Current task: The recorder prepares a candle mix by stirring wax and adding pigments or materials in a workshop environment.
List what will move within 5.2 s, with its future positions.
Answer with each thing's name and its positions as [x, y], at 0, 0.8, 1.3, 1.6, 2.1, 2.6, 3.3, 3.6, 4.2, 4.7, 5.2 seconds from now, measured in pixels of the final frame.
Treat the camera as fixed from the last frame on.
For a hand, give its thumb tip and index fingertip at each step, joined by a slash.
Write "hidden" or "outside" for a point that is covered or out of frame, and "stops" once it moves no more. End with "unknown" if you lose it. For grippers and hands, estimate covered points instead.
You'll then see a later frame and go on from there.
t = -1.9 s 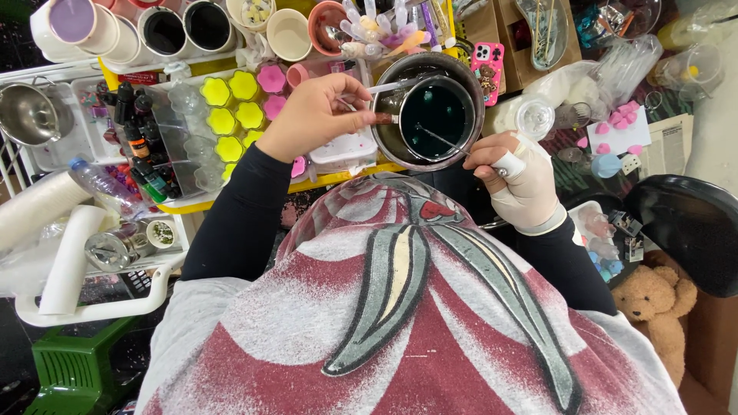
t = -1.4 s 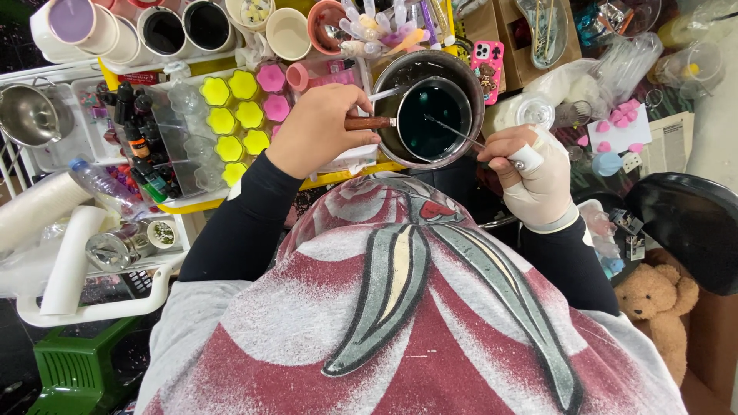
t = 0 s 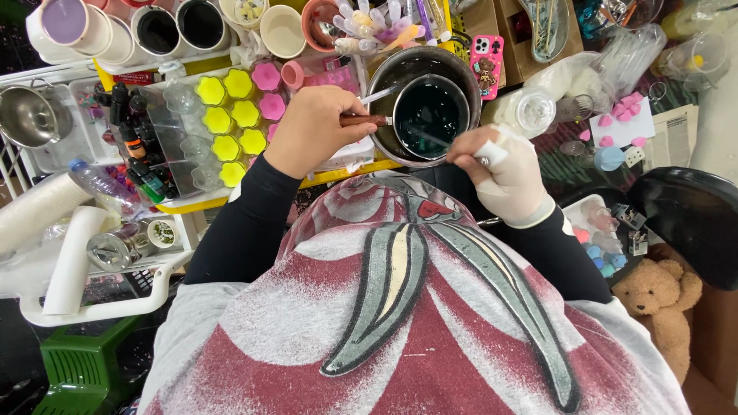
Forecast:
thin metal stirring rod: [446, 144] [474, 133] [475, 124] [450, 149] [457, 153] [454, 154] [463, 132] [477, 131] stops
left hand: [372, 129]/[360, 115] [371, 128]/[354, 117] [370, 127]/[351, 117] [371, 128]/[351, 118] [371, 126]/[350, 115] [371, 127]/[351, 119] [372, 128]/[351, 121] [372, 128]/[355, 118] [372, 127]/[358, 114] [362, 95]/[364, 92] [353, 96]/[364, 83]
right hand: [457, 154]/[460, 154] [493, 139]/[500, 145] [485, 136]/[489, 139] [462, 161]/[468, 160] [470, 159]/[476, 162] [466, 162]/[470, 163] [473, 144]/[478, 148] [492, 140]/[495, 147] stops

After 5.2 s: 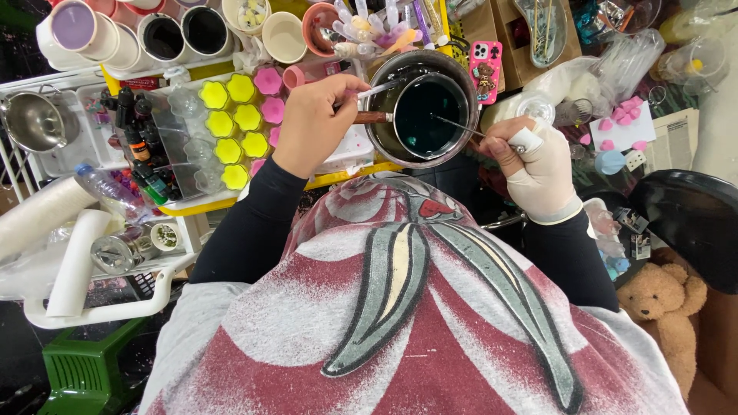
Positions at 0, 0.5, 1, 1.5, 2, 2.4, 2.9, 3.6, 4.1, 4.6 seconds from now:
thin metal stirring rod: [474, 131] [460, 141] [449, 150] [449, 149] [445, 150] [454, 154] [444, 144] [481, 131] stops
right hand: [487, 138]/[490, 146] [480, 152]/[483, 156] [466, 161]/[469, 163] [464, 159]/[469, 160] [460, 165]/[465, 163] [466, 162]/[470, 164] [460, 155]/[464, 154] [496, 134]/[499, 144] stops

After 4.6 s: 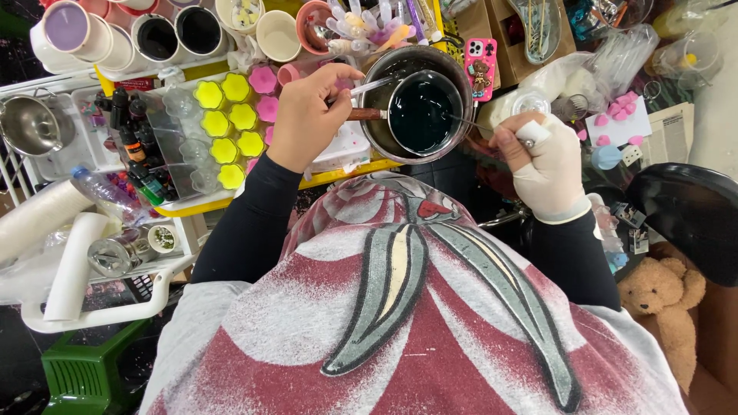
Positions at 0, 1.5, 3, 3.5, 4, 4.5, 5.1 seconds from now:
small steel saucepan with wooden handle: [424, 113] [409, 105] [399, 97] stops
thin metal stirring rod: [479, 127] [464, 136] [440, 122] [432, 119] [431, 126] [426, 128] [424, 130]
clear plastic pipette: [366, 88] [381, 65] [439, 49] [435, 49] [430, 54] [426, 56] [428, 61]
left hand: [348, 94]/[357, 75] [341, 74]/[355, 61] outside outside/[416, 1] [414, 7]/[401, 17] [408, 11]/[393, 21] [404, 15]/[393, 14]
right hand: [495, 131]/[497, 142] [482, 139]/[483, 148] [459, 134]/[476, 122] [453, 130]/[475, 108] [447, 149]/[476, 121] [443, 155]/[469, 128] [461, 143]/[492, 117]

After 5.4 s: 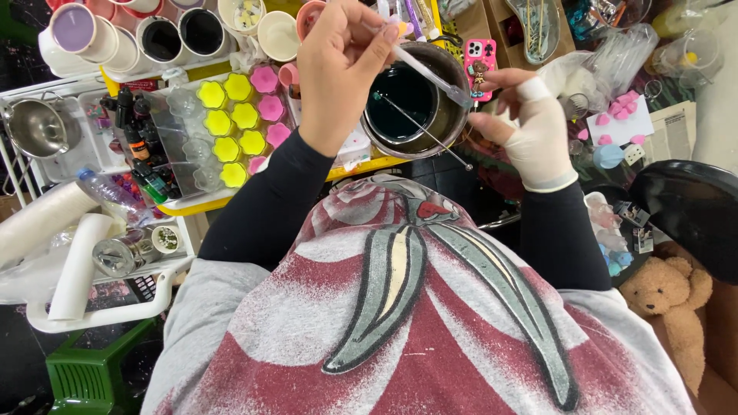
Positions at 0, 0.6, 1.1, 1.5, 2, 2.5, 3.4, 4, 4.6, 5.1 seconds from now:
clear plastic pipette: [428, 73] [432, 97] [445, 70] [415, 75] [422, 63] [423, 62] [418, 63] [423, 74] stops
left hand: [391, 33]/[381, 27] [394, 105]/[393, 88] [408, 110]/[410, 103] [412, 109]/[410, 96] [416, 94]/[407, 83] [414, 91]/[409, 82] [412, 92]/[407, 81] [410, 99]/[405, 90] [406, 97]/[407, 89] [413, 93]/[406, 84]
right hand: [472, 119]/[489, 80] [481, 82]/[503, 52] [441, 99]/[454, 83] [413, 94]/[425, 78] [413, 85]/[425, 68] [417, 82]/[424, 73] [419, 78]/[420, 54] [422, 67]/[435, 56] [411, 94]/[416, 66] [408, 95]/[420, 66]

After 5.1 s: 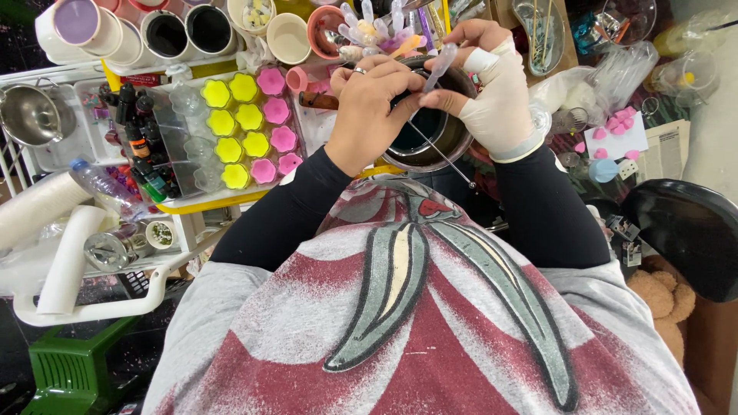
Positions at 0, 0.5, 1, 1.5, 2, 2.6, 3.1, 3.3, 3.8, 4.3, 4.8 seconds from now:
clear plastic pipette: [432, 78] [440, 73] [427, 68] [425, 67] [417, 70] [412, 64] [415, 72] [409, 68] [375, 64] [303, 187] hidden
left hand: [426, 99]/[420, 90] [431, 100]/[421, 89] [419, 80]/[417, 73] [422, 87]/[417, 79] [417, 78]/[406, 76] [411, 72]/[403, 74] [414, 89]/[405, 80] [411, 87]/[402, 81] [382, 88]/[380, 78] [309, 166]/[310, 161] [319, 141]/[318, 140]
right hand: [422, 101]/[436, 74] [424, 88]/[439, 78] [413, 86]/[429, 70] [413, 104]/[430, 52] [404, 100]/[415, 83] [408, 109]/[418, 93] [405, 97]/[418, 89] [407, 107]/[420, 91] [447, 111]/[457, 100] [474, 137]/[475, 121] [453, 178]/[476, 137]

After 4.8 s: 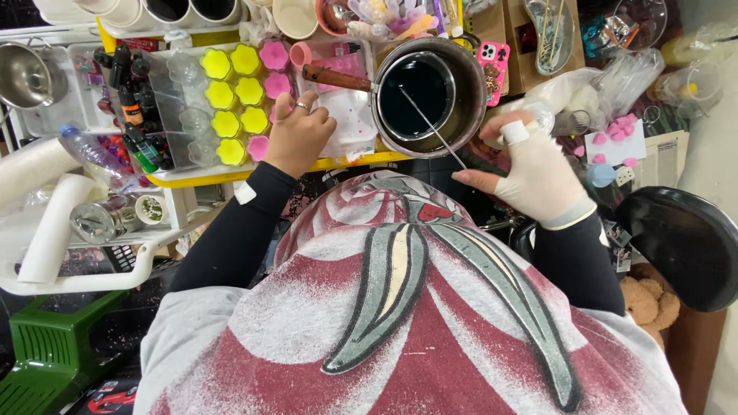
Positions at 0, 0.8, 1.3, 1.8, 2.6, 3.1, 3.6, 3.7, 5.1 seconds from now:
thin metal stirring rod: [435, 130] [455, 131] [451, 96] [453, 139] [475, 114] [474, 115] [475, 121] [451, 142] [479, 113]
left hand: [323, 128]/[323, 127] [294, 80]/[281, 65] [352, 82]/[328, 47] [349, 81]/[336, 71] [345, 88]/[341, 78] [343, 87]/[340, 76] [343, 89]/[342, 77] [344, 91]/[342, 79] [354, 89]/[341, 87]
right hand: [460, 175]/[487, 134] [473, 153]/[483, 135] [455, 101]/[456, 94] [460, 140]/[461, 144] [483, 113]/[486, 126] [482, 112]/[480, 127] [478, 117]/[482, 131] [456, 140]/[461, 152] [480, 112]/[481, 132]

